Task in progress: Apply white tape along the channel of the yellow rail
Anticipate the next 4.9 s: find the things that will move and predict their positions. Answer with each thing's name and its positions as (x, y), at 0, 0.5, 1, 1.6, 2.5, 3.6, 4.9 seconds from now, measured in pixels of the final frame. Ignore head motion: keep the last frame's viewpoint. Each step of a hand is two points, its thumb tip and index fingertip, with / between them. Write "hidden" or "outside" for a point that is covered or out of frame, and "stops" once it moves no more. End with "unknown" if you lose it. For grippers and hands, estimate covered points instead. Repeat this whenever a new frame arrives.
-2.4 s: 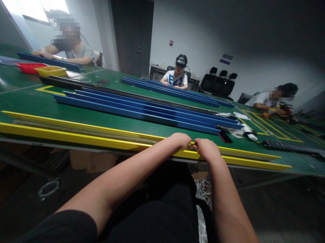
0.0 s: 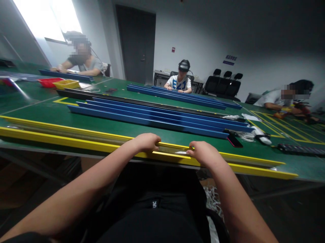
thin, nearly empty tape ring: (182, 153) (183, 153) (186, 153) (188, 153) hidden hidden hidden
left hand: (158, 149)/(157, 146) (167, 152)/(167, 148) (181, 155)/(180, 149) (187, 155)/(186, 154) (186, 154)/(185, 154) (186, 154)/(192, 155) (188, 156)/(189, 151)
right hand: (188, 152)/(191, 150) (188, 151)/(190, 149) (190, 153)/(191, 153) (188, 153)/(188, 156) (192, 146)/(190, 145) (196, 142)/(194, 142) unknown

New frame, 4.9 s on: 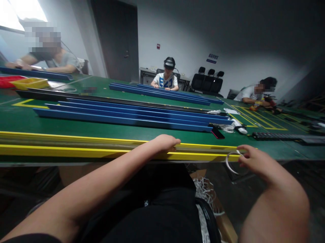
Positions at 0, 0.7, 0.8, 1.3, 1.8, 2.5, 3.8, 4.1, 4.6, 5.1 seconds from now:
left hand: (176, 151)/(176, 146) (176, 147)/(175, 142) (171, 146)/(169, 140) (151, 154)/(145, 143) (150, 154)/(143, 143) (147, 152)/(146, 141) (148, 159)/(153, 149) stops

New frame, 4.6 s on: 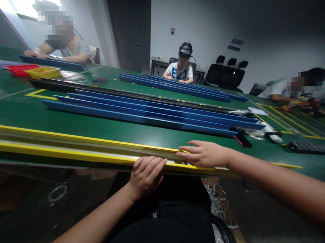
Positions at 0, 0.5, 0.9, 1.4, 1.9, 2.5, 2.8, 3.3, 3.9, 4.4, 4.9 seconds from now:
right hand: (194, 163)/(188, 163) (193, 164)/(188, 162) (193, 165)/(187, 163) (196, 165)/(186, 162) (189, 161)/(184, 160) (194, 165)/(189, 163) (196, 165)/(189, 165) (195, 165)/(188, 164) (195, 164)/(193, 164) (196, 165)/(186, 163) (200, 166)/(187, 165)

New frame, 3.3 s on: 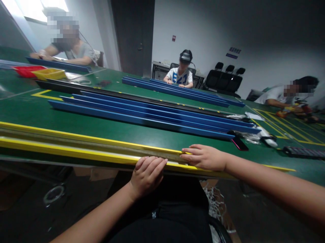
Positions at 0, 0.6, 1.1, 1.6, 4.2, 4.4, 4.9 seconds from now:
white tape roll: (236, 117) (236, 117) (236, 117) (236, 117) (232, 115) (229, 113) (193, 112)
clear plastic wrapper: (237, 117) (237, 117) (237, 117) (237, 117) (233, 114) (230, 112) (194, 110)
left hand: (161, 171)/(168, 161) (161, 172)/(167, 162) (162, 173)/(167, 162) (161, 172)/(167, 162) (174, 169)/(179, 149) (173, 169)/(179, 149) (177, 170)/(179, 149)
right hand: (194, 165)/(187, 164) (194, 165)/(192, 165) (194, 165)/(186, 164) (199, 166)/(187, 165) (242, 114)/(237, 113) (242, 106)/(240, 102) (207, 95)/(207, 88)

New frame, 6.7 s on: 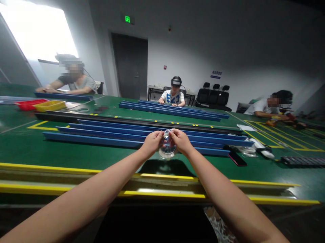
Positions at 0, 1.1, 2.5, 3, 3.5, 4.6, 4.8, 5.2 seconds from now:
white tape roll: (168, 146) (171, 139) (166, 137) (168, 140) (168, 139) (168, 137) (168, 135) (172, 134)
clear plastic wrapper: (168, 144) (170, 138) (166, 133) (169, 138) (168, 137) (168, 135) stops
left hand: (165, 133)/(166, 137) (167, 132)/(168, 138) (164, 128)/(162, 131) (166, 132)/(166, 135) (161, 127)/(164, 130) (164, 131)/(162, 131) (161, 129)/(164, 129) (160, 129)/(160, 127)
right hand: (169, 133)/(170, 137) (170, 129)/(171, 133) (173, 130)/(174, 131) (174, 131)/(174, 136) (175, 127)/(171, 130) (175, 129)/(173, 135) (177, 127)/(174, 132) (178, 126)/(176, 129)

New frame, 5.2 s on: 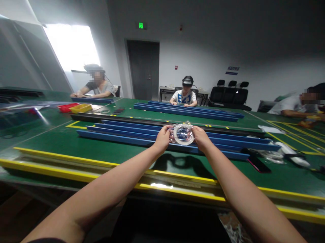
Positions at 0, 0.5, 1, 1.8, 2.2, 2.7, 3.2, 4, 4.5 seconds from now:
white tape roll: (184, 134) (183, 140) (180, 135) (177, 135) (178, 143) (179, 163) stops
clear plastic wrapper: (180, 133) (180, 134) (184, 131) (189, 137) (187, 138) (189, 134) (213, 163) (278, 239) hidden
left hand: (172, 129)/(173, 127) (176, 132)/(170, 132) (180, 136)/(176, 129) (173, 130)/(175, 124) (176, 146)/(180, 147) (186, 174)/(182, 173) (186, 175)/(182, 176) (184, 176)/(181, 175) (183, 175)/(183, 175)
right hand: (190, 126)/(188, 129) (187, 128)/(185, 134) (187, 130)/(184, 128) (187, 129)/(187, 133) (187, 137)/(187, 137) (189, 135)/(188, 136) (222, 162)/(213, 153) (282, 236)/(270, 225) (279, 223)/(270, 213)

